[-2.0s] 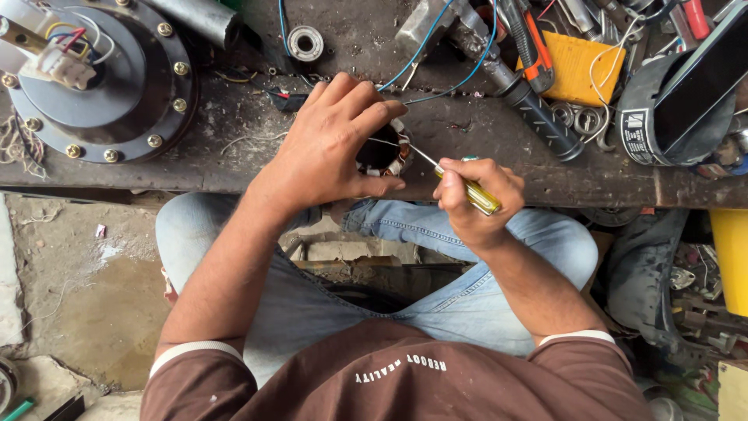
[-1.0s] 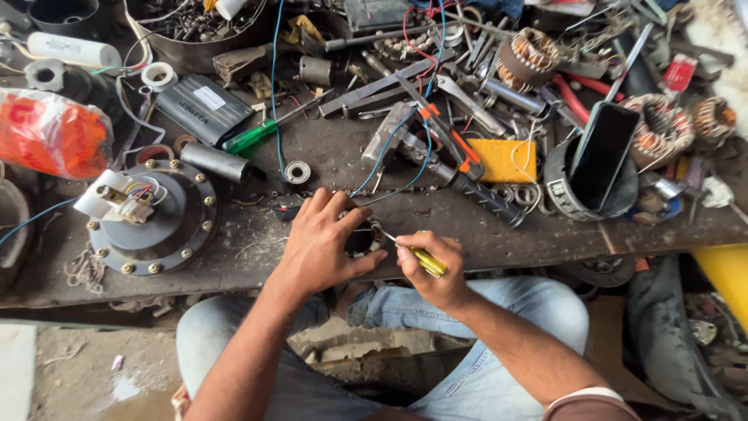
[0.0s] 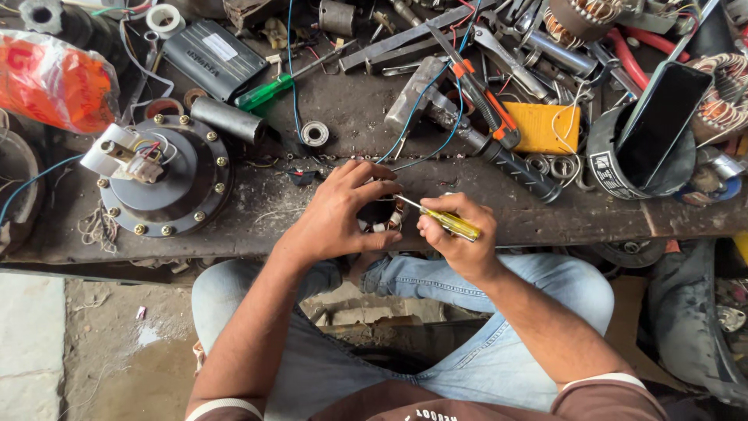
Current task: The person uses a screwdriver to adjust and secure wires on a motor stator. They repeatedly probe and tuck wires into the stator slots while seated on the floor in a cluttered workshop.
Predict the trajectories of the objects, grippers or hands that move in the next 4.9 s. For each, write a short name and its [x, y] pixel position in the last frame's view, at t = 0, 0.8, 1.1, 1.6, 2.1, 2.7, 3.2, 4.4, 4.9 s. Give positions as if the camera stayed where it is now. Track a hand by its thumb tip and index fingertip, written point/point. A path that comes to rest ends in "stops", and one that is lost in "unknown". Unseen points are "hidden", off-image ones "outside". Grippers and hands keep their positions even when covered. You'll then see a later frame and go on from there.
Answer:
yellow-handled screwdriver: [442, 219] [440, 233] [418, 244] [419, 251] [449, 209] [440, 209] [439, 209] [439, 232] [423, 244]
left hand: [396, 240]/[398, 190] [400, 239]/[398, 182] [395, 211]/[386, 162] [386, 211]/[385, 201] [380, 211]/[375, 197] [395, 207]/[386, 172] [389, 211]/[389, 197] [390, 202]/[389, 182] [387, 201]/[387, 188]
right hand: [426, 216]/[427, 204] [421, 224]/[425, 215] [405, 233]/[403, 223] [405, 238]/[410, 232] [434, 209]/[438, 192] [423, 210]/[426, 193] [424, 212]/[429, 194] [423, 220]/[423, 212] [409, 232]/[409, 222]

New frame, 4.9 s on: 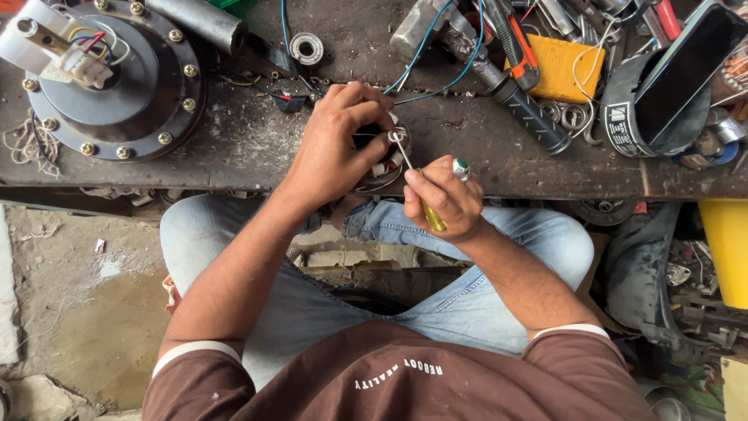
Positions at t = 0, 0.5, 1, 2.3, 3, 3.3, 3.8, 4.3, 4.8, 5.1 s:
yellow-handled screwdriver: [423, 196] [433, 189] [429, 185] [451, 165] [450, 171] [453, 177] [442, 175] [417, 190] [422, 189] [413, 190]
left hand: [384, 145]/[385, 130] [382, 138]/[381, 133] [380, 127]/[358, 129] [407, 164]/[392, 112] [387, 186]/[391, 126] [389, 185]/[381, 126] stops
right hand: [408, 182]/[411, 171] [414, 183]/[422, 167] [410, 176]/[417, 157] [437, 159]/[437, 144] [434, 162]/[442, 147] [437, 167]/[441, 155] [424, 165]/[429, 152] [406, 175]/[406, 161] [411, 173]/[413, 159] [404, 175]/[401, 163]

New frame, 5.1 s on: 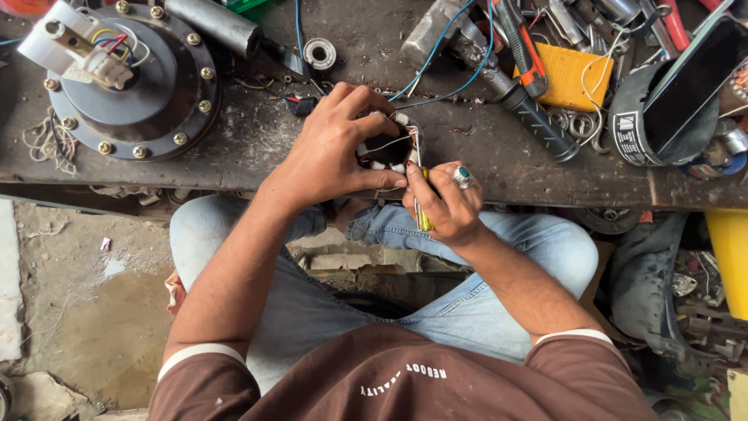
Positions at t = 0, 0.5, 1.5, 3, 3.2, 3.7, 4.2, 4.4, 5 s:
yellow-handled screwdriver: [422, 193] [438, 190] [432, 192] [423, 175] [417, 176] [438, 170] [481, 143] [473, 145] [475, 146]
small ring-shaped motor stator: [387, 144] [387, 143] [388, 144] [383, 145] [386, 146] [388, 151] [395, 155] [397, 149] [398, 158]
left hand: [399, 185]/[393, 132] [400, 186]/[391, 133] [402, 185]/[391, 133] [396, 186]/[394, 138] [394, 188]/[390, 142] [403, 159]/[415, 128] [419, 137]/[417, 133] [415, 140]/[415, 138] [417, 147]/[419, 139]
right hand: [413, 178]/[411, 166] [422, 175]/[426, 163] [421, 177]/[421, 164] [409, 165]/[412, 147] [407, 169]/[404, 149] [419, 163]/[425, 155] [483, 132]/[468, 138] [472, 135]/[463, 139] [470, 136]/[460, 141]

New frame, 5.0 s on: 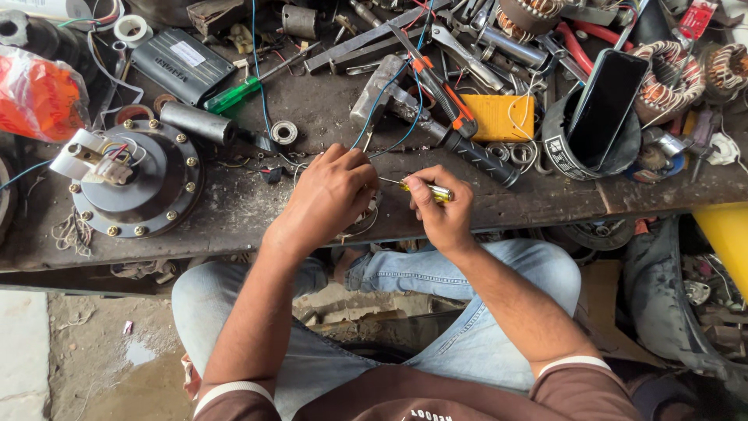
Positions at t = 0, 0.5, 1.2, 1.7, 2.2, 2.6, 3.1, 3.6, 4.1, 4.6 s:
yellow-handled screwdriver: [421, 187] [410, 191] [396, 182] [402, 172] [428, 158] [425, 173] [411, 194] [394, 213] [406, 216] [412, 214]
small ring-shaped motor stator: [354, 206] [352, 206] [348, 204] [348, 202] [351, 203] [356, 203] [348, 210] [340, 213] [342, 210] [341, 207]
left hand: [369, 195]/[369, 188] [363, 190]/[361, 187] [362, 192]/[362, 181] [363, 189]/[358, 173] [364, 190]/[361, 175] [380, 209]/[371, 181] [367, 228]/[369, 190] [358, 190]/[363, 190] [365, 176]/[359, 191] [333, 156]/[327, 161]
right hand: [413, 180]/[409, 185] [397, 195]/[400, 183] [385, 204]/[389, 178] [395, 183]/[394, 167] [407, 184]/[422, 149] [405, 189]/[418, 167] [395, 203]/[398, 185] [382, 219]/[372, 210] [394, 219]/[396, 202] [402, 213]/[396, 200]

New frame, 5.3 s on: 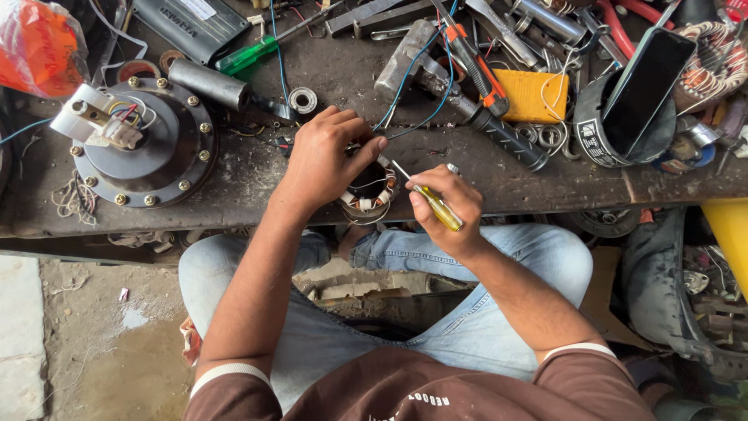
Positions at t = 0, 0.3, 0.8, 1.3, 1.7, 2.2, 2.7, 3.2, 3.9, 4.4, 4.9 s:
yellow-handled screwdriver: [429, 199] [425, 193] [426, 197] [448, 200] [442, 203] [450, 189] [447, 192] [414, 216] [422, 204] [427, 192] [453, 190]
small ring-shaped motor stator: [367, 186] [368, 186] [370, 184] [370, 182] [370, 181] [370, 179] [367, 181] [370, 185] [376, 177] stops
left hand: [384, 143]/[365, 144] [384, 145]/[365, 145] [383, 137]/[363, 142] [378, 130]/[363, 138] [380, 133]/[362, 141] [383, 139]/[364, 141] [384, 155]/[368, 147] [384, 161]/[364, 151] [383, 211]/[380, 142] [384, 211]/[382, 144] [395, 195]/[385, 148]
right hand: [412, 192]/[416, 178] [410, 193]/[413, 176] [410, 192]/[412, 179] [430, 188]/[432, 183] [425, 191]/[430, 187] [435, 178]/[434, 174] [436, 180]/[434, 178] [397, 206]/[400, 196] [403, 193]/[405, 181] [414, 180]/[411, 167] [436, 180]/[435, 173]

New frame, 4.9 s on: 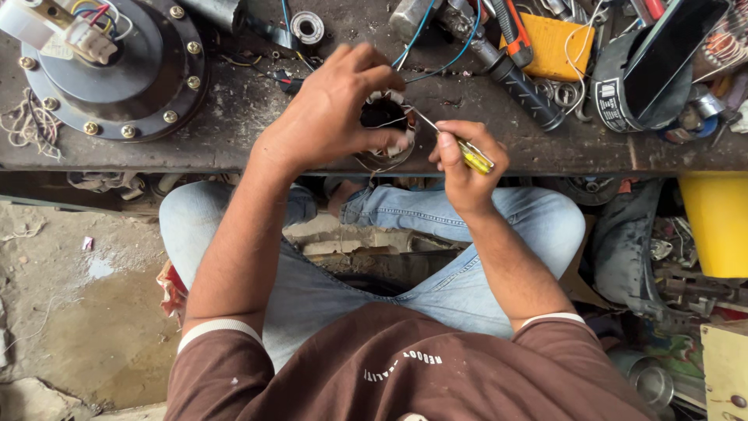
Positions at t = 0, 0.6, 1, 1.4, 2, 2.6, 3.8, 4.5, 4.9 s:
yellow-handled screwdriver: [459, 146] [435, 155] [425, 142] [442, 131] [484, 129] [453, 133] [469, 122] [457, 139] [449, 144]
small ring-shaped motor stator: [385, 124] [382, 132] [383, 130] [388, 129] [378, 137] [376, 138] [384, 138] [382, 143] [382, 146]
left hand: [398, 147]/[391, 91] [382, 123]/[382, 120] [382, 130]/[383, 122] [402, 140]/[369, 120] [401, 129]/[402, 115] [399, 117]/[395, 108] [409, 162]/[414, 117] [402, 130]/[403, 120] [407, 132]/[399, 116]
right hand: [442, 134]/[441, 126] [421, 137]/[425, 130] [413, 125]/[412, 111] [428, 128]/[424, 119] [469, 118]/[469, 113] [438, 131]/[444, 116] [444, 132]/[465, 104] [440, 142]/[456, 127] [431, 146]/[442, 131]

